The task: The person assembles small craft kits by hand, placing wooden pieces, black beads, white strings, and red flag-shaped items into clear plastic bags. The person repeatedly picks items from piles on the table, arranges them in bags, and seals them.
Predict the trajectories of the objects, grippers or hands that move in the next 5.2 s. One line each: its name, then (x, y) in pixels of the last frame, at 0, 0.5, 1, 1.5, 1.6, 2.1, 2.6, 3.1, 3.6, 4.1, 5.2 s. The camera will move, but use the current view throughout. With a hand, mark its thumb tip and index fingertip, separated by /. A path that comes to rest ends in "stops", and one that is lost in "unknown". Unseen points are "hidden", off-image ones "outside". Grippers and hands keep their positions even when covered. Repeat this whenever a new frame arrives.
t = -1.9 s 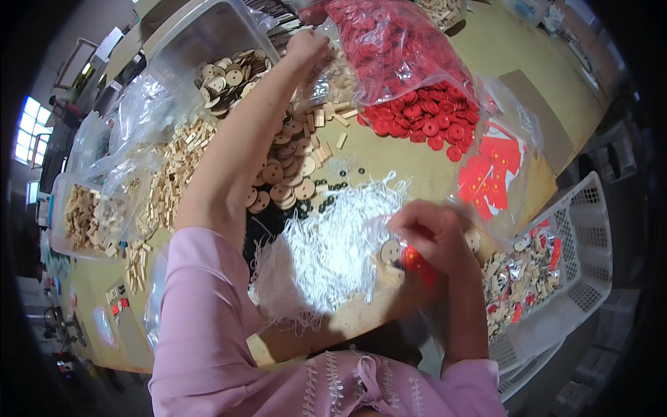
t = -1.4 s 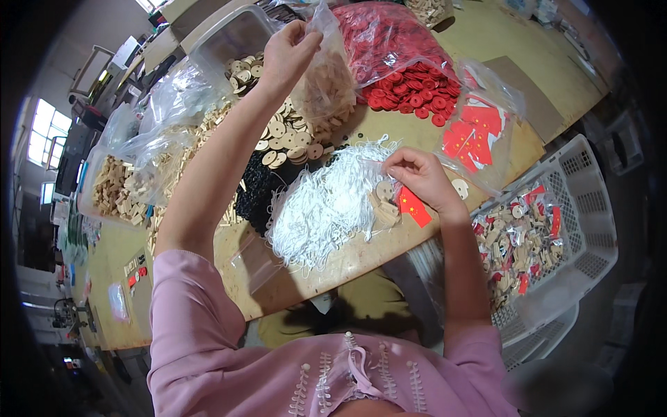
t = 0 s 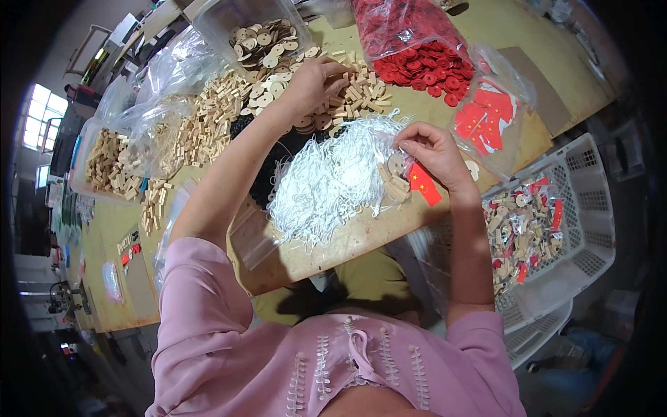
small clear zip bag with kit parts: (395, 170) (398, 172) (403, 169) (391, 180) (382, 188) (304, 243) (299, 242) (334, 221) (366, 212) (372, 199) (398, 212)
handful of wooden blocks: (336, 83) (320, 69) (317, 81) (301, 112) (300, 121) (283, 187) hidden hidden hidden hidden hidden
small wooden block: hidden hidden hidden hidden hidden hidden hidden hidden (347, 95) (352, 121) hidden
left hand: (344, 83)/(347, 72) (311, 54)/(325, 55) (302, 68)/(327, 58) (286, 99)/(311, 84) (285, 107)/(308, 92) (253, 163)/(281, 148) (230, 184)/(262, 170) (315, 112)/(317, 99) (343, 95)/(337, 86) (344, 127)/(347, 116) (426, 91)/(439, 76)
right hand: (399, 145)/(397, 142) (403, 142)/(401, 140) (408, 140)/(405, 137) (410, 156)/(406, 152) (406, 169)/(401, 165) (320, 239)/(313, 227) (302, 239)/(297, 232) (355, 233)/(352, 229) (383, 226)/(383, 222) (394, 206)/(393, 201) (418, 231)/(419, 225)

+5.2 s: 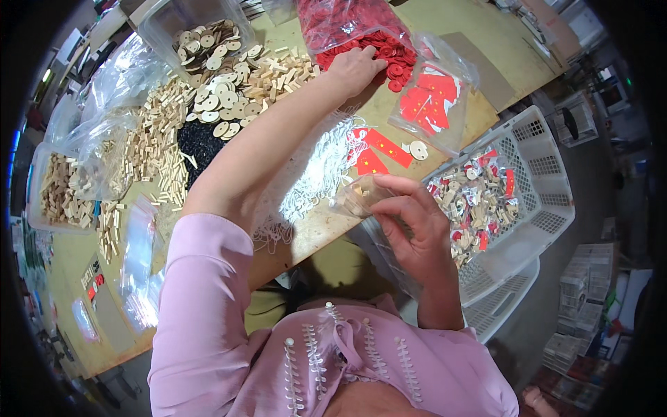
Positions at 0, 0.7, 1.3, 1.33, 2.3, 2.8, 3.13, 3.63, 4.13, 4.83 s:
small clear zip bag with kit parts: (357, 197) (357, 206) (358, 196) (355, 196) (279, 240) (243, 266) (242, 254) (243, 262) (245, 263) (240, 267)
red plastic wheels: hidden (353, 81) (376, 109) (378, 121) (275, 232) (235, 251) (237, 252) (238, 261) stops
left hand: (371, 81)/(384, 66) (352, 96)/(361, 79) (369, 112)/(365, 113) (370, 123)/(366, 125) (277, 262)/(257, 201) (226, 254)/(225, 251) (232, 260)/(228, 260) (232, 268)/(227, 269) (236, 269)/(233, 269) (234, 271)/(232, 272)
right hand: (380, 213)/(379, 207) (377, 218)/(378, 210) (379, 205)/(379, 198) (379, 205)/(379, 197) (304, 236)/(297, 234) (341, 207)/(339, 187) (370, 208)/(376, 191) (358, 228)/(371, 184) (366, 232)/(375, 207) (378, 159)/(388, 144)

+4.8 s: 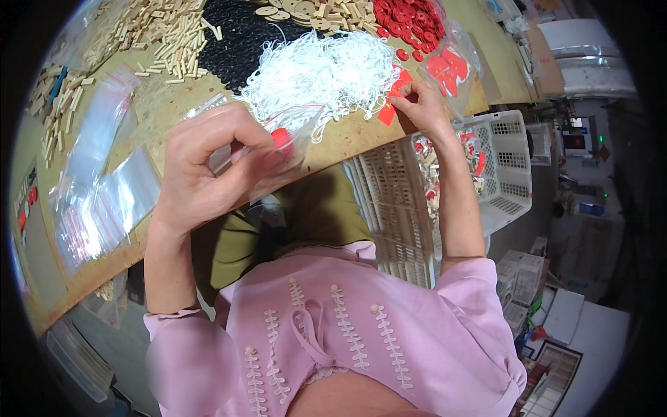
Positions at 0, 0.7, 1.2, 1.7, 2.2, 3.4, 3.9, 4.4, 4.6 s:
small clear zip bag with kit parts: (283, 146) (279, 119) (273, 141) (276, 137) (268, 137) (309, 239) (340, 183) (297, 194) (279, 184)
red plastic wheels: (280, 141) (277, 115) hidden hidden hidden hidden hidden hidden hidden
red flag strip with yellow stars: (406, 82) (348, 58) (297, 113) (278, 143) (267, 142) (312, 248) (347, 189) (303, 200) (282, 194)
tiny clear packet of metal parts: hidden hidden hidden hidden hidden hidden (249, 99) (198, 95) (228, 130)
left hand: (270, 152)/(267, 152) (274, 131)/(271, 125) (276, 121)/(267, 115) (275, 120)/(267, 113) (271, 111)/(264, 103) (287, 137)/(286, 134) (246, 87)/(246, 84) (180, 106)/(183, 101) (209, 147)/(207, 137)
right hand: (389, 101)/(400, 92) (364, 58)/(355, 39) (307, 113)/(301, 103) (298, 121)/(297, 121) (297, 127)/(290, 129) (339, 245)/(332, 243) (357, 202)/(352, 194) (329, 206)/(313, 198) (309, 204)/(291, 193)

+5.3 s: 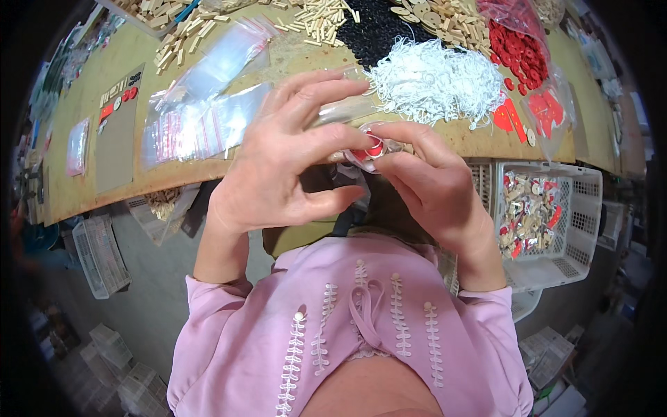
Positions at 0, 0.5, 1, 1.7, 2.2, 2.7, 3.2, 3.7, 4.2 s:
small clear zip bag with kit parts: (371, 149) (362, 156) (368, 154) (459, 163) hidden hidden hidden hidden hidden
red flag strip with yellow stars: (370, 148) (364, 162) (373, 159) hidden hidden hidden hidden hidden hidden
tiny clear packet of metal parts: (369, 144) (348, 162) (353, 158) hidden hidden hidden hidden hidden hidden
small clear zip bag: (344, 99) (344, 99) (344, 99) (344, 99) (342, 93) (337, 125) (343, 131) (350, 143) (333, 138)
left hand: (346, 178)/(356, 150) (355, 149)/(357, 131) (343, 134)/(348, 131) (352, 164)/(350, 163) (322, 81)/(311, 74) (323, 124)/(314, 94) (309, 135)/(324, 122) (328, 146)/(325, 150) (325, 169)/(313, 168)
right hand: (385, 169)/(377, 159) (390, 156)/(381, 146) (399, 135)/(390, 126) (503, 165)/(498, 156) (527, 177)/(530, 165) (365, 124)/(345, 136) (360, 137)/(349, 149) (346, 151)/(350, 159) (351, 135)/(349, 136)

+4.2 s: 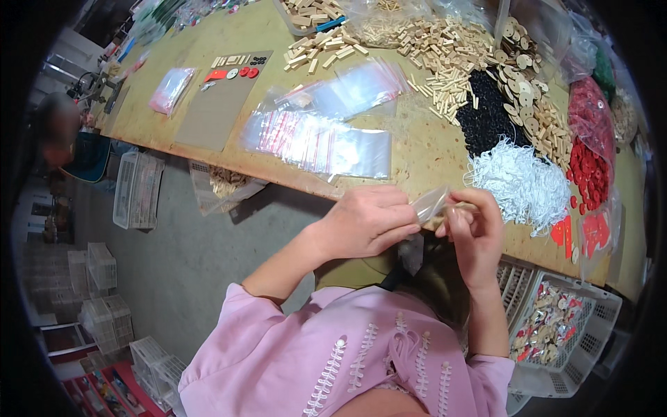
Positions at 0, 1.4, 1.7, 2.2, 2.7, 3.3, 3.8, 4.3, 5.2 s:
small clear zip bag: (429, 205) (421, 142) (422, 132) (436, 120) (436, 120) (423, 154) (433, 129) (429, 136) (442, 126)
long wooden block: hidden (413, 130) (421, 149) (433, 134) hidden hidden hidden hidden hidden
small wooden piece: hidden hidden hidden (394, 47) (437, 101) hidden hidden hidden hidden
short wooden peg: hidden hidden hidden hidden hidden (410, 82) (431, 70) hidden hidden
left hand: (413, 228)/(404, 223) (407, 132)/(412, 115) (407, 102)/(408, 95) (398, 53)/(384, 43) (429, 104)/(436, 93) (401, 84)/(405, 80) (429, 80)/(431, 71) (414, 94)/(416, 89) (405, 58)/(410, 59)
right hand: (446, 210)/(444, 210) (428, 152)/(424, 141) (431, 145)/(429, 136) (442, 133)/(441, 127) (444, 130)/(443, 123) (428, 160)/(426, 155) (440, 134)/(443, 129) (437, 139)/(439, 136) (451, 122)/(450, 116)

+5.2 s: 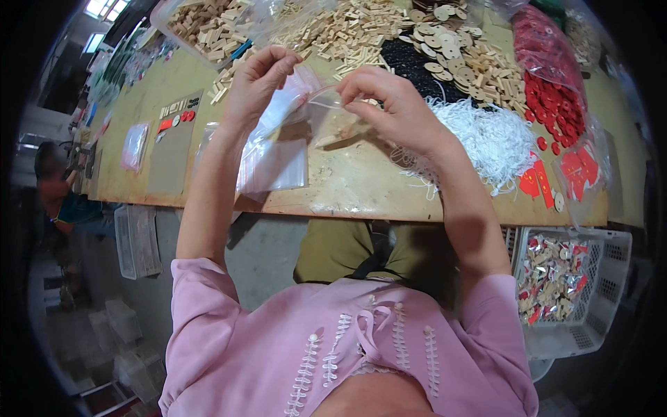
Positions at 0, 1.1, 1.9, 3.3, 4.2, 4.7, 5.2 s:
small clear zip bag: (336, 118) (426, 214) (440, 213) (440, 213) (405, 168) (395, 168) (432, 198)
handful of black beads: hidden (413, 77) (401, 85) (396, 84) (403, 101) (394, 144) (421, 209)
left hand: (294, 63)/(301, 61) (414, 82)/(415, 73) (399, 73)/(416, 75) (400, 90)/(402, 82) (378, 52)/(429, 74) (368, 56)/(439, 94) (406, 65)/(417, 56)
right hand: (350, 108)/(347, 103) (455, 213)/(454, 210) (467, 202)/(468, 199) (469, 202)/(468, 199) (426, 170)/(427, 163) (412, 165)/(411, 158) (460, 204)/(461, 196)

